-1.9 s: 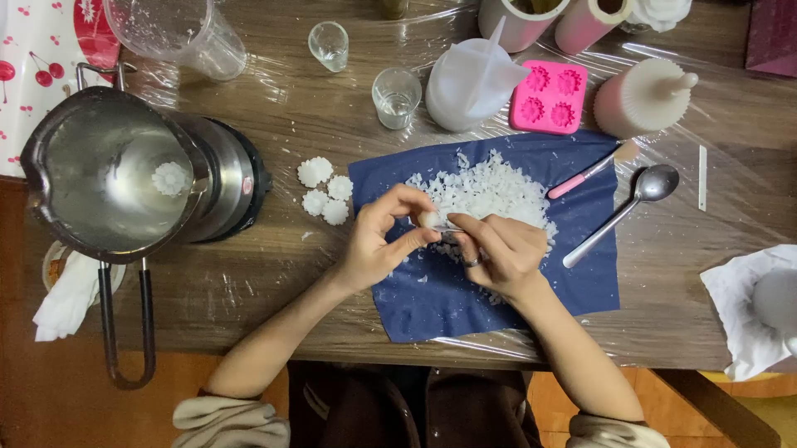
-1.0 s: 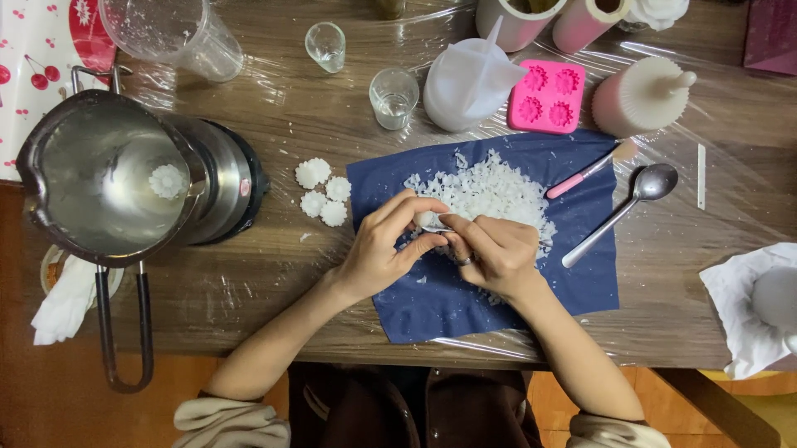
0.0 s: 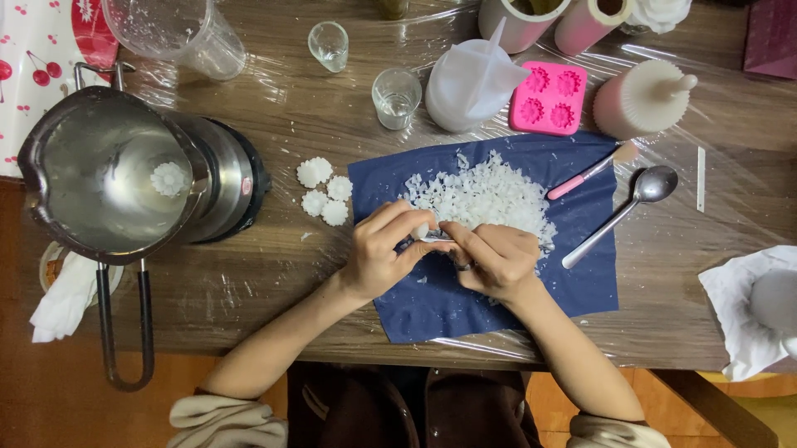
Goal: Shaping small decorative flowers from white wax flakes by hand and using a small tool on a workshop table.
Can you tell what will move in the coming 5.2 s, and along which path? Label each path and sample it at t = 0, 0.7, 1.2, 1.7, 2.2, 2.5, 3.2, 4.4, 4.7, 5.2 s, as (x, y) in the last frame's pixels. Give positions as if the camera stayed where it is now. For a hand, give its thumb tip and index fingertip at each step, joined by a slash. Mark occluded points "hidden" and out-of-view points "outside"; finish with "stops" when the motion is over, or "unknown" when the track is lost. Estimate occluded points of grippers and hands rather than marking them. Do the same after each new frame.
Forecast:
small white wax piece: (421, 230) (421, 234) (417, 237) (412, 219) (418, 206) (426, 217) (426, 225) (428, 222) stops
thin metal carving tool: (445, 240) (445, 241) (447, 242) (452, 227) stops
left hand: (448, 238)/(438, 227) (448, 236)/(434, 234) (449, 233)/(427, 239) (445, 221)/(434, 216) (437, 224)/(440, 197) (453, 236)/(446, 202) (453, 236)/(445, 215) (450, 231)/(445, 213) (443, 223)/(457, 210) (453, 241)/(452, 202)
right hand: (452, 241)/(450, 234) (453, 241)/(448, 235) (453, 237)/(449, 234) (464, 223)/(457, 219) (457, 227)/(451, 218) (453, 231)/(447, 225) (452, 236)/(450, 230) (454, 237)/(451, 229) (460, 227)/(458, 223) (456, 231)/(452, 227)

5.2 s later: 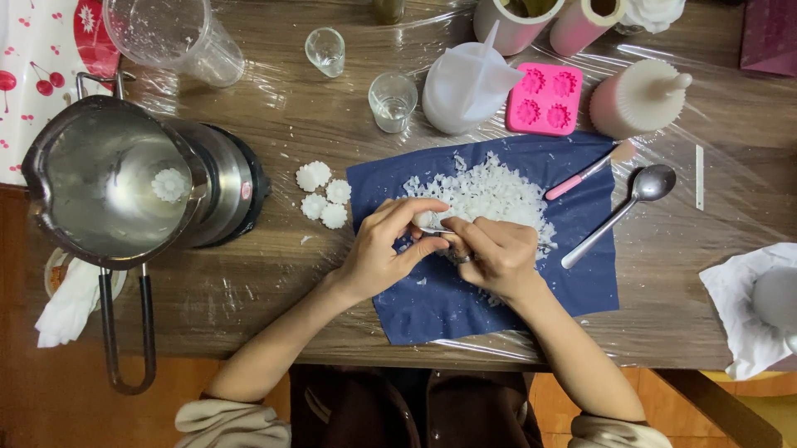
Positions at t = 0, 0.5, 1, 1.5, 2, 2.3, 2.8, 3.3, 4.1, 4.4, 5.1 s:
small white wax piece: (426, 219) (425, 227) (422, 231) (419, 233) (410, 231) (415, 210) (425, 220) (425, 223) (422, 216) (423, 220) (422, 228)
left hand: (449, 242)/(448, 204) (445, 231)/(448, 219) (445, 231)/(445, 232) (443, 229)/(436, 237) (442, 222)/(413, 242) (447, 231)/(438, 208) (449, 233)/(443, 205) (445, 229)/(448, 203) (452, 240)/(443, 203) (452, 236)/(445, 201) (447, 237)/(429, 235)

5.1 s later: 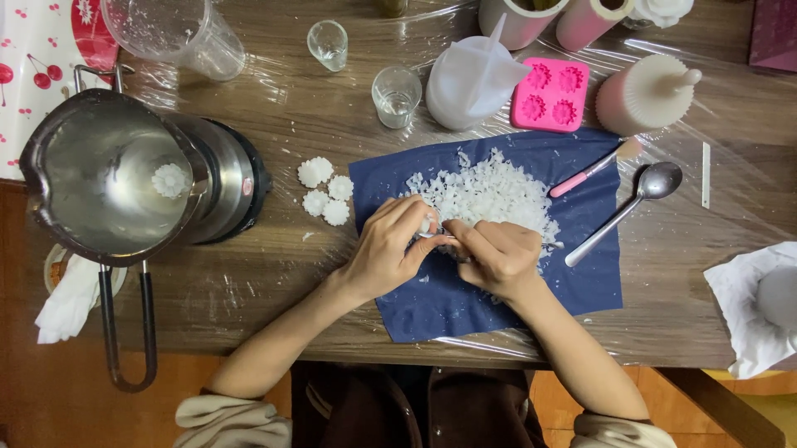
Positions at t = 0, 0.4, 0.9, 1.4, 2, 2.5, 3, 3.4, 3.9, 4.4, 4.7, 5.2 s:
small white wax piece: (426, 225) (424, 232) (423, 235) (422, 234) (414, 214) (403, 210) (428, 214) (426, 220) (428, 222) (426, 228) stops
thin metal carving tool: (447, 236) (449, 240) (448, 240) (449, 238) (456, 218) (453, 224) (449, 225) (447, 229) stops
left hand: (452, 235)/(433, 232) (450, 235)/(431, 238) (449, 235)/(430, 241) (448, 229)/(429, 239) (441, 217)/(435, 216) (429, 204)/(427, 211) (454, 237)/(448, 206) (450, 230)/(439, 220) (450, 230)/(441, 220) (448, 229)/(436, 231) (447, 228)/(437, 234) (448, 222)/(434, 232)
right hand: (455, 236)/(454, 233) (458, 236)/(454, 234) (457, 235)/(452, 234) (453, 232)/(449, 230) (468, 217)/(464, 212) (461, 225)/(458, 217) (454, 227)/(454, 220) (454, 232)/(452, 226) (454, 236)/(452, 231) (456, 236)/(452, 233) (456, 235)/(452, 233) (460, 229)/(457, 228)

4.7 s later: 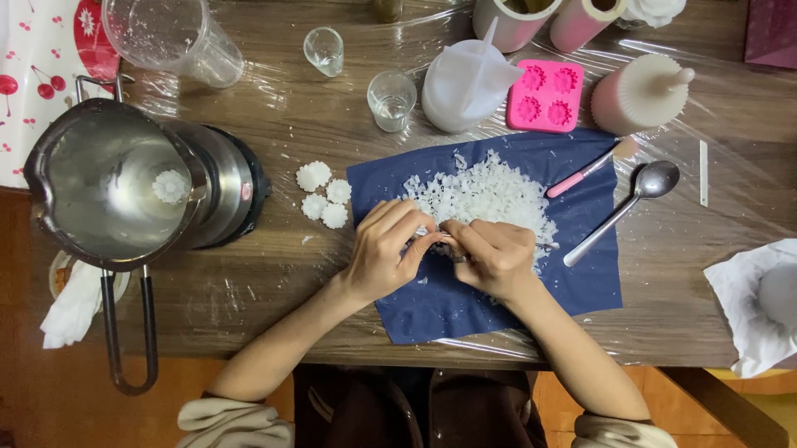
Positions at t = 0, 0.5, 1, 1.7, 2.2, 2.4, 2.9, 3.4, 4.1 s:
small white wax piece: (421, 231) (417, 232) (414, 232) (424, 220) (422, 223) (421, 228) (404, 219) (421, 223) (422, 232)
left hand: (442, 229)/(433, 235) (442, 223)/(429, 233) (446, 225)/(424, 246) (445, 229)/(443, 206) (448, 234)/(442, 215) (447, 230)/(440, 229) (424, 216)/(423, 227) (446, 244)/(440, 220) (444, 227)/(438, 232)
right hand: (452, 236)/(449, 234) (456, 230)/(453, 229) (457, 220)/(456, 218) (450, 232)/(449, 230) (450, 235)/(450, 231) (454, 233)/(451, 229) (459, 228)/(456, 218) (447, 235)/(444, 227) (453, 233)/(448, 229)

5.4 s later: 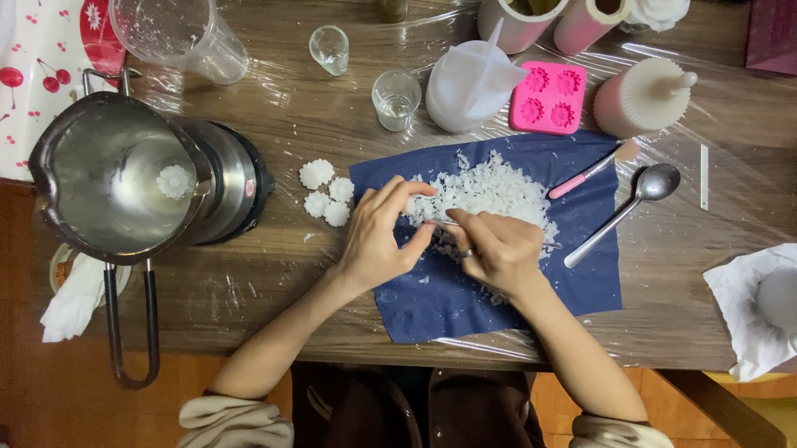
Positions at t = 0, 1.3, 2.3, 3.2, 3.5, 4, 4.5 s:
thin metal carving tool: (450, 224) (451, 224) (446, 204) (451, 218) stops
left hand: (432, 225)/(438, 196) (426, 206)/(446, 182) (421, 204)/(429, 199) (436, 224)/(430, 195) (437, 222)/(431, 192) (419, 203)/(428, 186) (410, 204)/(436, 186)
right hand: (454, 225)/(451, 218) (455, 225)/(456, 220) (475, 217)/(443, 191) (459, 220)/(449, 218) (473, 220)/(458, 212) (462, 221)/(451, 215) (456, 224)/(451, 220)

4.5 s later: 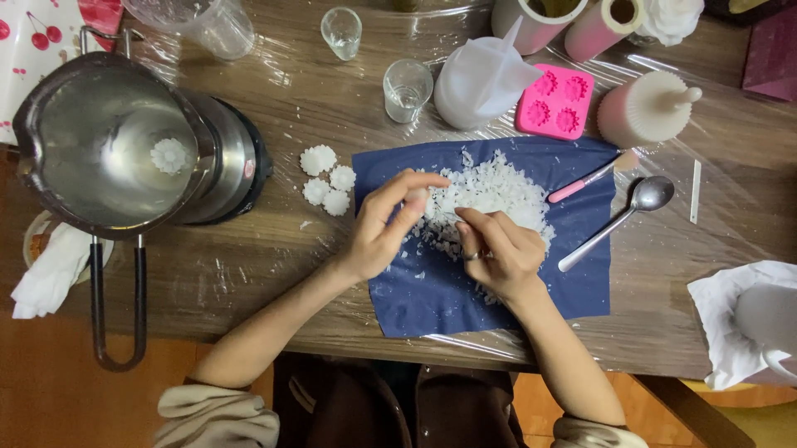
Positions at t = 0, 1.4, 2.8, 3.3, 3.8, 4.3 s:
small white wax piece: (417, 197) (422, 222) (432, 203) (431, 205) (434, 207) (435, 211)
thin metal carving tool: (461, 220) (444, 226) (455, 210) (452, 221) (451, 219) (445, 220)
left hand: (421, 197)/(447, 180) (448, 223)/(434, 224) (436, 205)/(456, 189) (442, 215)/(452, 186) (445, 214)/(454, 191) (451, 223)/(451, 197)

